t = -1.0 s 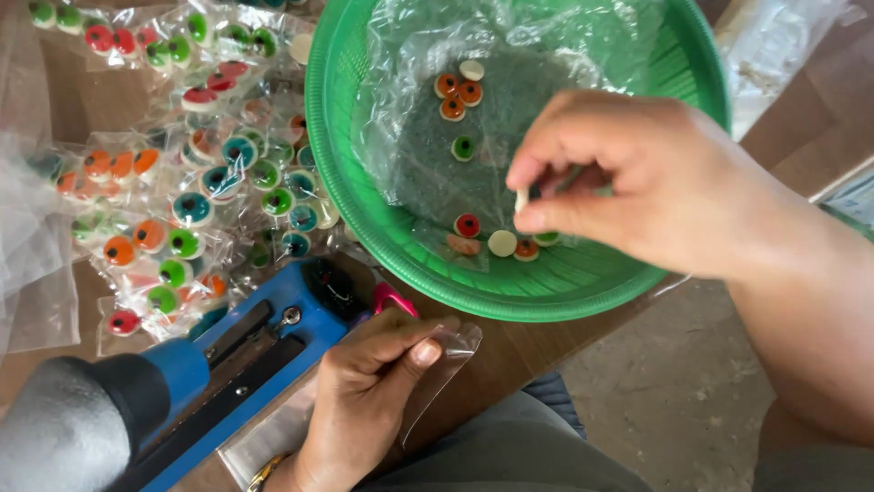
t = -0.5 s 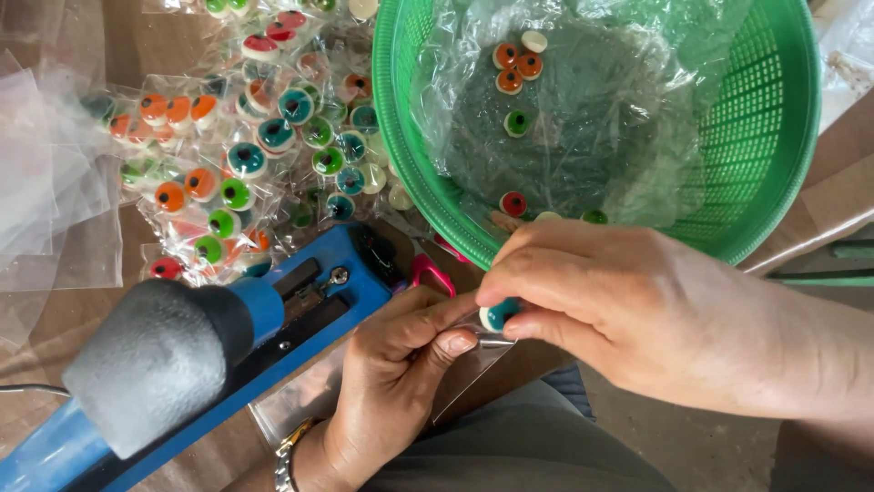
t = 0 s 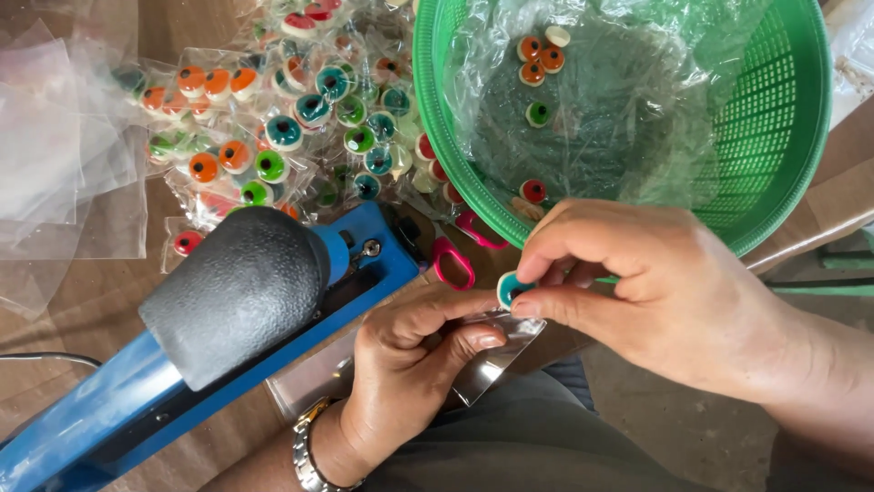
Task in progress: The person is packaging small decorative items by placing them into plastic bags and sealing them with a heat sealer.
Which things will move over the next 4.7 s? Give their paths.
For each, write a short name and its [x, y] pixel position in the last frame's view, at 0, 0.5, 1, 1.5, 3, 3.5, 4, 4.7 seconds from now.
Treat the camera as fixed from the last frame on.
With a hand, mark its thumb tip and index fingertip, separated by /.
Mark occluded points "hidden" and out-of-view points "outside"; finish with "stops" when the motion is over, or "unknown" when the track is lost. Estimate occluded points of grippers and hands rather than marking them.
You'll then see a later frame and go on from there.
teal and white eyeball candy: [513, 290] [516, 286] [504, 302] [518, 297] [496, 306] [498, 315] [468, 317] hidden
small clear plastic bag: [494, 355] [483, 351] [493, 366] [476, 365] [468, 352] [474, 360] [470, 371] [463, 378]
left hand: [500, 334]/[503, 302] [488, 330]/[469, 249] [502, 344]/[473, 257] [488, 334]/[468, 257] [493, 327]/[423, 233] [491, 344]/[479, 289] [486, 345]/[470, 292] [482, 352]/[458, 351]
right hand: [520, 309]/[529, 285] [525, 308]/[534, 288] [515, 321]/[521, 302] [527, 321]/[533, 296] [514, 315]/[503, 300] [515, 332]/[499, 306] [491, 325]/[469, 306] [494, 344]/[484, 322]

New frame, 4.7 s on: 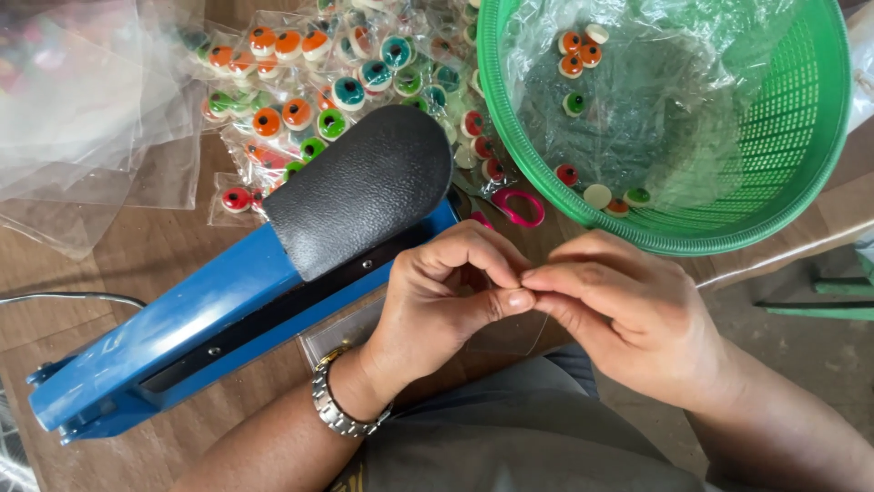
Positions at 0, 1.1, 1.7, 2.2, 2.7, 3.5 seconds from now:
left hand: [532, 299]/[511, 296] [536, 299]/[537, 266] [548, 316]/[558, 293] [535, 295]/[537, 289] [530, 289]/[544, 267] [529, 310]/[524, 305]
right hand: [538, 299]/[531, 277] [534, 306]/[533, 282] [555, 305]/[528, 291] [544, 289]/[540, 286] [527, 305]/[531, 299] [531, 289]/[515, 288]

